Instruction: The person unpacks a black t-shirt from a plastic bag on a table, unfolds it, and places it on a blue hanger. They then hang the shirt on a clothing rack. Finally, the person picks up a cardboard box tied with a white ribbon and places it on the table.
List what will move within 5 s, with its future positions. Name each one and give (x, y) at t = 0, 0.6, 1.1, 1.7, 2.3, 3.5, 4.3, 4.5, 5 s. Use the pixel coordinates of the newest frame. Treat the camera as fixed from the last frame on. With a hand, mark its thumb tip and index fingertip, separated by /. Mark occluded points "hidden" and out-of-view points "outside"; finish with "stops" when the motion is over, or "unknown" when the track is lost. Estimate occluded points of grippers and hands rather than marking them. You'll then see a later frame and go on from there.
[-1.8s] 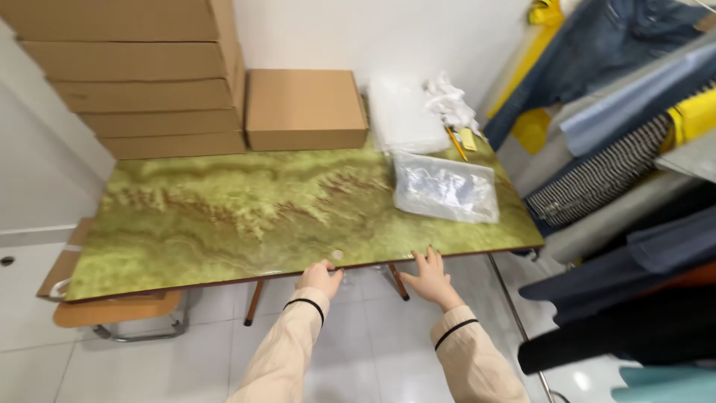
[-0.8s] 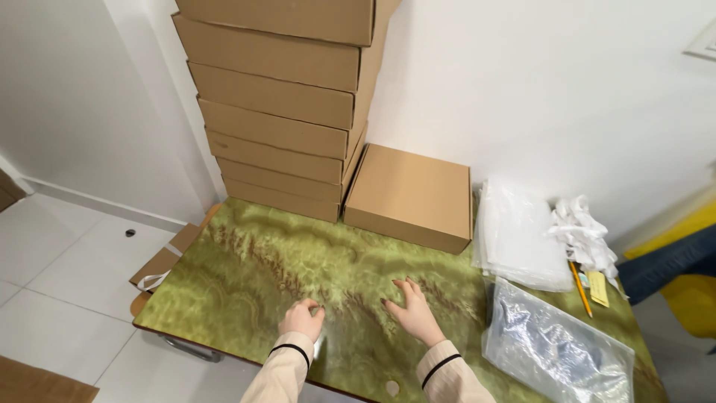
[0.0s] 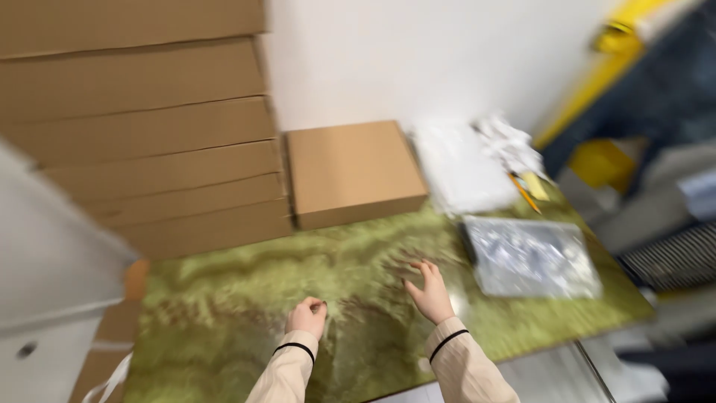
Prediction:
clear plastic zip bag: (530, 257) (509, 258) (504, 266) (479, 278) (491, 266) (435, 280) (441, 282) stops
black t-shirt: (528, 252) (513, 249) (508, 256) (489, 267) (504, 255) (481, 260) stops
left hand: (323, 305)/(323, 306) (452, 264)/(445, 264) (472, 279)/(468, 278) (428, 249)/(424, 245) (417, 298)/(411, 299) (402, 338)/(397, 351) (389, 309)/(394, 312) (388, 309)/(395, 312) (394, 315)/(397, 312)
right hand: (406, 283)/(410, 266) (558, 249)/(574, 238) (555, 241)/(566, 238) (548, 286)/(557, 290) (549, 284)/(541, 283) (385, 317)/(393, 315) (396, 312)/(397, 318) stops

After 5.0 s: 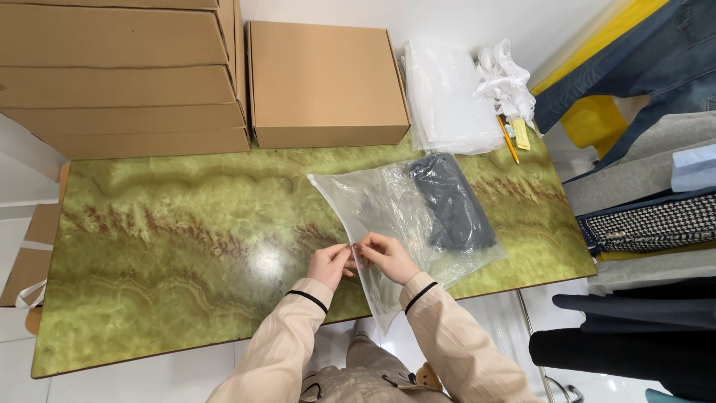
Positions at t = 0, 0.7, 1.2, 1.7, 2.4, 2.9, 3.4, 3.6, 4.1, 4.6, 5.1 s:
clear plastic zip bag: (406, 222) (406, 222) (406, 211) (392, 241) (394, 229) (396, 230) (386, 211) (384, 212) (404, 208) (409, 213) (410, 213)
black t-shirt: (452, 203) (452, 203) (453, 204) (455, 196) (451, 181) (450, 174) (450, 168) (450, 167) (450, 202) stops
left hand: (353, 248)/(356, 246) (354, 250)/(359, 248) (356, 255)/(360, 255) (350, 261)/(351, 266) (329, 176)/(323, 174) (335, 194)/(333, 196) (329, 288)/(326, 289) (329, 273)/(327, 272) (346, 258)/(342, 267) (357, 262)/(351, 272) (359, 264)/(355, 274)
right hand: (360, 248)/(358, 252) (363, 251)/(360, 253) (366, 222)/(361, 223) (315, 183)/(313, 184) (327, 160)/(326, 163) (337, 143)/(336, 143) (344, 115)/(348, 121) (343, 115)/(345, 122) (336, 230)/(351, 229) (348, 236)/(353, 240) (355, 235)/(353, 241)

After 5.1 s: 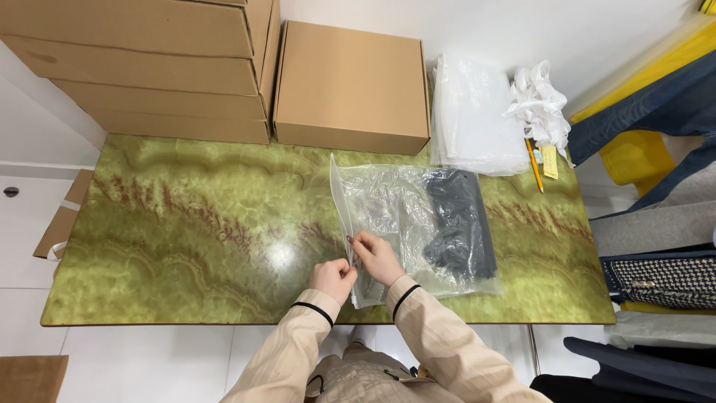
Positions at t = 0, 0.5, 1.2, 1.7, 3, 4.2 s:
clear plastic zip bag: (414, 228) (416, 230) (406, 224) (410, 224) (388, 252) (401, 257)
black t-shirt: (459, 223) (459, 223) (459, 223) (459, 223) (461, 230) (229, 239)
left hand: (354, 271)/(349, 281) (350, 263)/(340, 255) (354, 256)/(346, 258) (400, 249)/(412, 234) (481, 224)/(491, 223) (249, 244)/(210, 236)
right hand: (355, 242)/(352, 248) (356, 251)/(355, 254) (376, 251)/(378, 256) (384, 268)/(388, 272) (482, 241)/(478, 243) (503, 242)/(499, 248)

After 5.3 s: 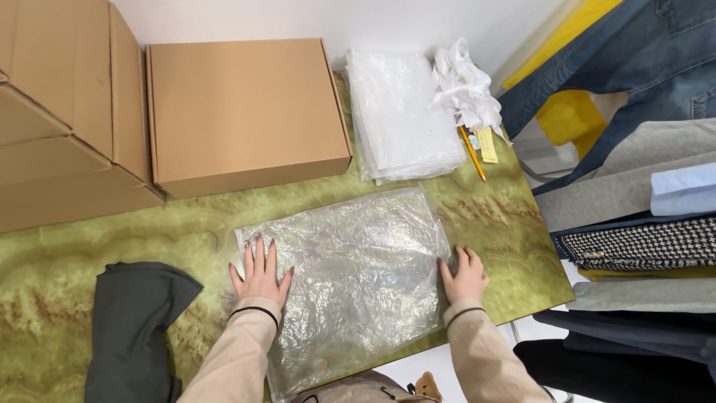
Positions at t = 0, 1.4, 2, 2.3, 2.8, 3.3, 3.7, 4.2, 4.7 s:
clear plastic zip bag: (352, 280) (295, 293) (307, 297) (346, 270) (419, 140) (398, 123) (407, 117) stops
black t-shirt: (134, 334) (134, 334) (134, 334) (134, 334) (134, 334) (134, 334) (134, 334) (134, 334) (161, 337)
left hand: (290, 271)/(273, 244) (254, 305)/(236, 284) (265, 298)/(239, 286) (304, 276)/(296, 267) (316, 248)/(296, 226) (321, 245)/(301, 222) (320, 247)/(299, 223) (318, 246)/(300, 223) (217, 321)/(157, 302)
right hand: (440, 261)/(457, 248) (253, 367)/(258, 363) (340, 295)/(345, 286) (389, 266)/(386, 263) (468, 116)/(464, 112) (423, 96)/(446, 72) (374, 148)/(383, 124) (360, 175)/(364, 151) (298, 271)/(297, 251)

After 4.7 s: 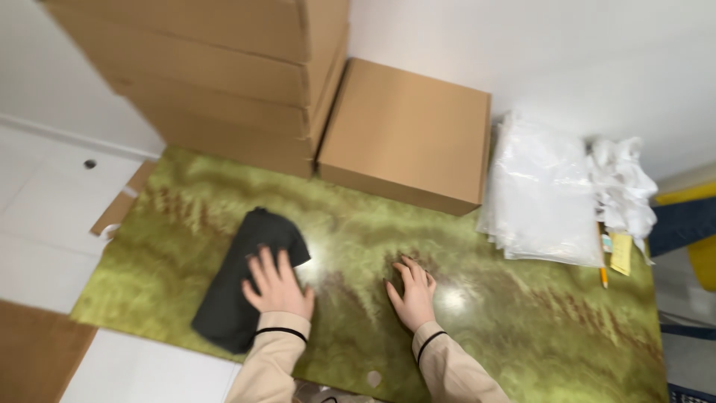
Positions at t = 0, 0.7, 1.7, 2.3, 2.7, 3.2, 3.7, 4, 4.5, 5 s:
black t-shirt: (248, 280) (334, 260) (423, 287) (397, 275) (383, 277) (376, 274) (370, 276) (376, 279) (366, 283) (343, 277)
left hand: (309, 291)/(281, 252) (323, 298)/(304, 260) (407, 311)/(399, 281) (343, 254)/(344, 255) (346, 292)/(327, 255) (328, 267)/(322, 264) (310, 262)/(294, 254) (339, 289)/(328, 269) (283, 271)/(283, 264) (241, 259)/(244, 254)
right hand: (388, 284)/(395, 266) (376, 291)/(380, 279) (438, 283)/(444, 283) (342, 313)/(333, 286) (413, 288)/(421, 270) (397, 273)/(403, 271) (365, 269)/(374, 246) (409, 304)/(421, 270) (494, 316)/(514, 304) (448, 306)/(467, 279)

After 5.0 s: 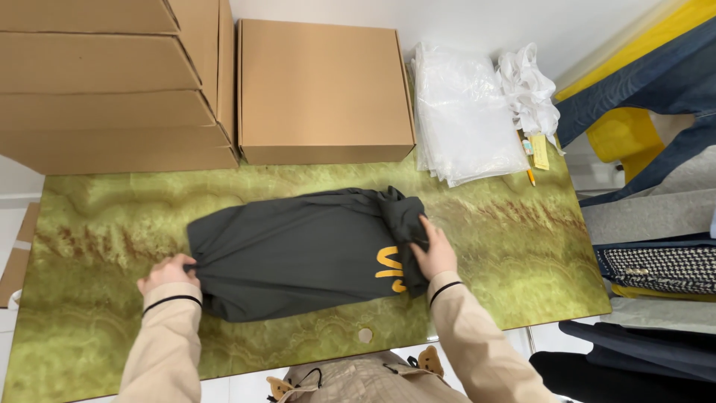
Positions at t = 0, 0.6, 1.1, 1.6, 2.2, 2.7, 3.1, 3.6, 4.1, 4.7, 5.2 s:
black t-shirt: (308, 253) (295, 251) (304, 250) (300, 251) (282, 261) (282, 263) (278, 263) (268, 259) (321, 246) (314, 250) (340, 264)
left hand: (192, 274)/(193, 267) (281, 255)/(254, 226) (292, 254)/(263, 230) (289, 256)/(261, 231) (246, 267)/(215, 243) (347, 268)/(355, 251) (348, 264)/(347, 263) (352, 209)/(351, 206) (347, 138)/(343, 133) (355, 211)/(351, 193) (353, 199)/(348, 186)
right hand: (411, 246)/(421, 216) (398, 244)/(423, 214) (481, 240)/(496, 230) (427, 247)/(435, 243) (487, 249)/(498, 250) (423, 271)/(431, 274) (427, 265)/(431, 276) (436, 228)/(443, 243) (441, 155)/(429, 162) (422, 263)/(423, 260) (488, 388)/(494, 402)

